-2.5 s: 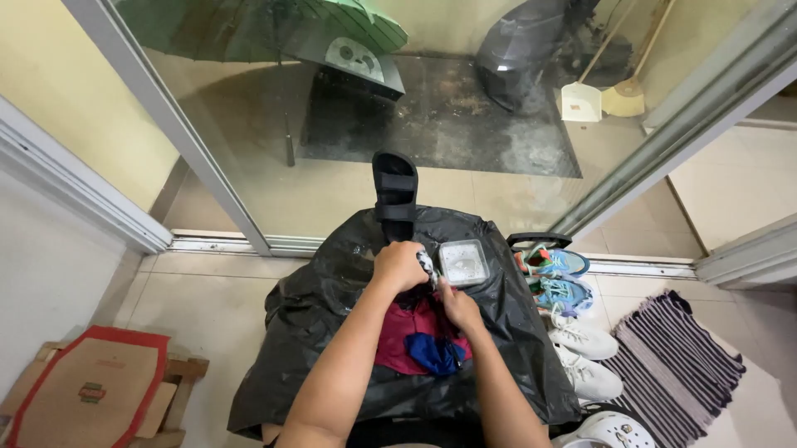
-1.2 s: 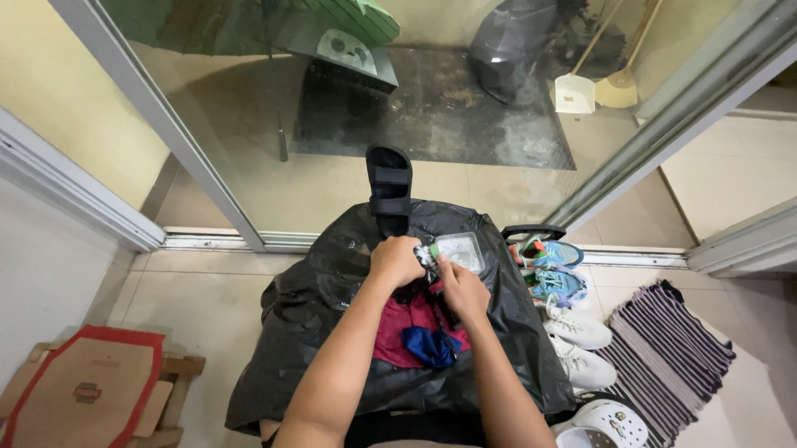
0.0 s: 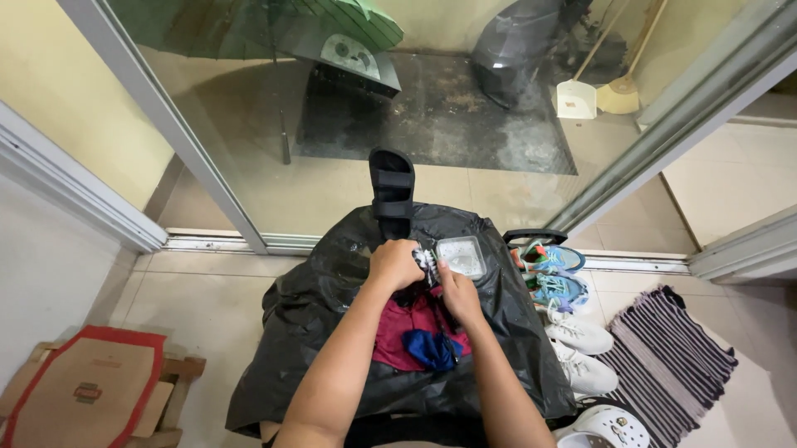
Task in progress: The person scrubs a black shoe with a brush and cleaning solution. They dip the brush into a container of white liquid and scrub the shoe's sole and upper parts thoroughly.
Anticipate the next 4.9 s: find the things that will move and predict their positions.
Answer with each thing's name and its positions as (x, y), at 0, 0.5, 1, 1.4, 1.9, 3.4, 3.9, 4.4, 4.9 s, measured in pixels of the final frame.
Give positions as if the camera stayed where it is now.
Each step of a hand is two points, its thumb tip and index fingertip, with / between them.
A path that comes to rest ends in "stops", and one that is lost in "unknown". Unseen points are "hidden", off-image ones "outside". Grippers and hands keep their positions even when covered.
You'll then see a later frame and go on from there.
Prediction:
green handled brush: (436, 265) (432, 266) (433, 264) (434, 280) (437, 274) (430, 266) (428, 268) (430, 281) (435, 275)
right hand: (441, 261)/(437, 286) (437, 261)/(434, 283) (437, 261)/(437, 285) (440, 278)/(445, 301) (442, 271)/(446, 291) (432, 262)/(431, 281) (426, 275)/(437, 282) (423, 286)/(433, 288) (435, 281)/(434, 297)

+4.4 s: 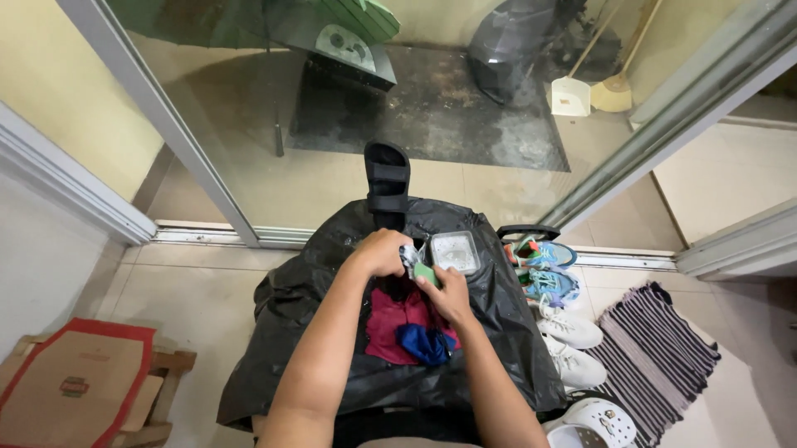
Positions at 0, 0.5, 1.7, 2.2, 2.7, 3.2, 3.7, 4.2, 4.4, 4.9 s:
right hand: (417, 279)/(428, 280) (429, 274)/(428, 290) (424, 255)/(427, 281) (429, 270)/(432, 296) (427, 269)/(427, 295) (431, 262)/(429, 290) (430, 256)/(425, 277) (435, 254)/(427, 270) (437, 258)/(432, 262) (432, 255)/(432, 281)

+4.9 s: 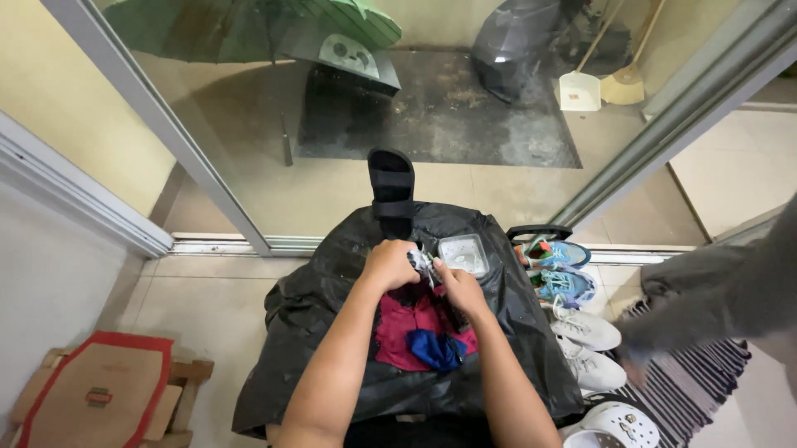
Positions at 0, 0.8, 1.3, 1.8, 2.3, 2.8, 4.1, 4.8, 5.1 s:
soapy black sandal: (415, 271) (417, 274) (417, 274) (418, 273) (416, 274) (418, 272) (418, 243) (424, 229) (424, 225)
green handled brush: (433, 265) (435, 263) (433, 262) (436, 271) (434, 269) (436, 257) (442, 240) (461, 227) (498, 212)
left hand: (413, 280)/(411, 265) (413, 281)/(414, 267) (414, 281)/(414, 267) (414, 281)/(415, 267) (415, 279)/(415, 266) (422, 282)/(420, 266) (418, 271)/(405, 252) (413, 268)/(394, 250) (405, 265)/(387, 248)
right hand: (436, 261)/(437, 286) (436, 260)/(439, 286) (438, 259)/(440, 285) (438, 265)/(442, 292) (439, 267)/(444, 289) (435, 265)/(434, 249) (434, 248)/(443, 222) (457, 237)/(466, 215) (493, 222)/(503, 204)

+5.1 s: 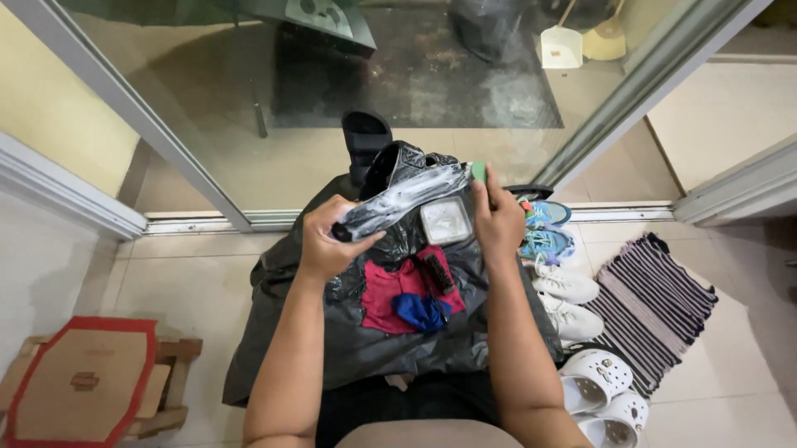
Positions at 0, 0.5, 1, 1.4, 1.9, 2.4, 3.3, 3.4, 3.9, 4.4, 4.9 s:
soapy black sandal: (403, 190) (401, 195) (405, 196) (417, 204) (407, 225) (400, 235) (401, 231) (403, 230) (400, 238) (410, 228) (401, 227)
green handled brush: (479, 175) (468, 174) (484, 176) (507, 184) (476, 214) (442, 221) (449, 210) (443, 219) (425, 237) (440, 226) (418, 230)
left hand: (387, 233)/(367, 216) (392, 233)/(376, 217) (386, 237)/(366, 221) (374, 241)/(341, 194) (421, 245)/(401, 191) (409, 245)/(410, 218) (422, 245)/(413, 218) (426, 248)/(416, 223) (425, 250)/(413, 232) (425, 242)/(405, 218) (424, 241)/(402, 207)
right hand: (475, 186)/(485, 168) (466, 187)/(476, 172) (493, 181)/(480, 192) (513, 188)/(485, 210) (437, 230)/(442, 213) (434, 220)/(447, 209) (454, 202)/(444, 193) (445, 212)/(434, 200) (414, 233)/(412, 205) (431, 233)/(440, 200) (406, 237)/(419, 207)

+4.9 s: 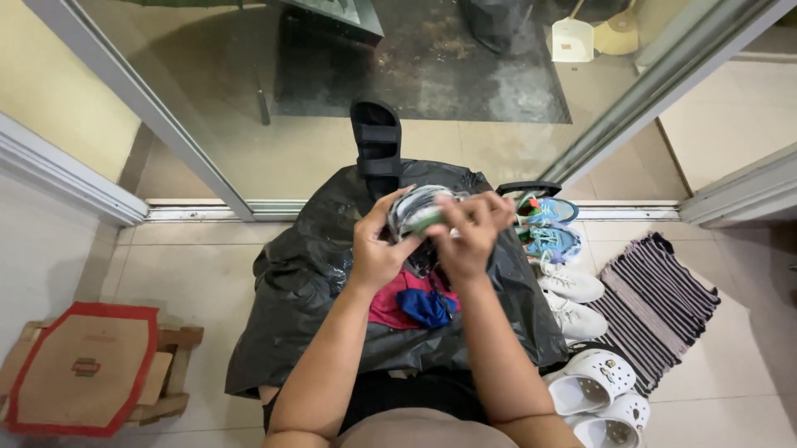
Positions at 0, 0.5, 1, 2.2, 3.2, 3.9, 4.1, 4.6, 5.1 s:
soapy black sandal: (415, 217) (410, 222) (413, 222) (400, 244) (394, 244) (386, 248) (386, 248) (389, 249) (410, 246)
green handled brush: (431, 220) (432, 203) (442, 206) (432, 278) stops
black scrub brush: (440, 275) (440, 275) (440, 275) (444, 270) (497, 202) (449, 208) (447, 212) (480, 190) (447, 230)
left hand: (438, 232)/(417, 196) (429, 226)/(409, 199) (427, 229)/(408, 209) (408, 236)/(389, 216) (402, 235)/(386, 221) (395, 241)/(377, 221) (394, 242)/(376, 222) (397, 240)/(379, 222) (421, 250)/(404, 225)
right hand: (420, 228)/(434, 197) (424, 217)/(440, 178) (434, 216)/(446, 186) (436, 285)/(457, 274) (488, 211)/(509, 195) (456, 216)/(452, 200) (454, 223)/(451, 205) (477, 195)/(489, 168) (441, 242)/(454, 212)

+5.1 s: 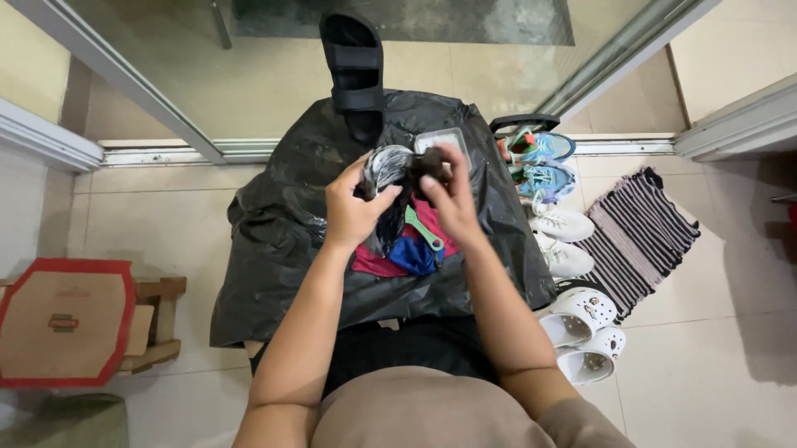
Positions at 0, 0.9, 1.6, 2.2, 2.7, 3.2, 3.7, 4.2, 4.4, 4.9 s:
black scrub brush: (428, 168) (414, 183) (400, 184) (397, 188) (424, 160) (406, 164) (422, 152) (420, 165) (390, 191) (423, 175)
left hand: (400, 191)/(380, 163) (401, 197)/(389, 170) (408, 194)/(390, 174) (395, 202)/(395, 180) (395, 201)/(392, 181) (393, 200)/(392, 179) (396, 198)/(390, 180) (400, 190)/(386, 173) (405, 218)/(388, 170) (399, 199)/(386, 164)
right hand: (423, 182)/(437, 147) (408, 196)/(415, 173) (375, 200)/(394, 160) (383, 202)/(385, 162) (413, 160)/(413, 134) (393, 161)/(391, 128) (410, 149)/(413, 123) (407, 163)/(414, 147) (365, 214)/(392, 174) (423, 192)/(425, 158)

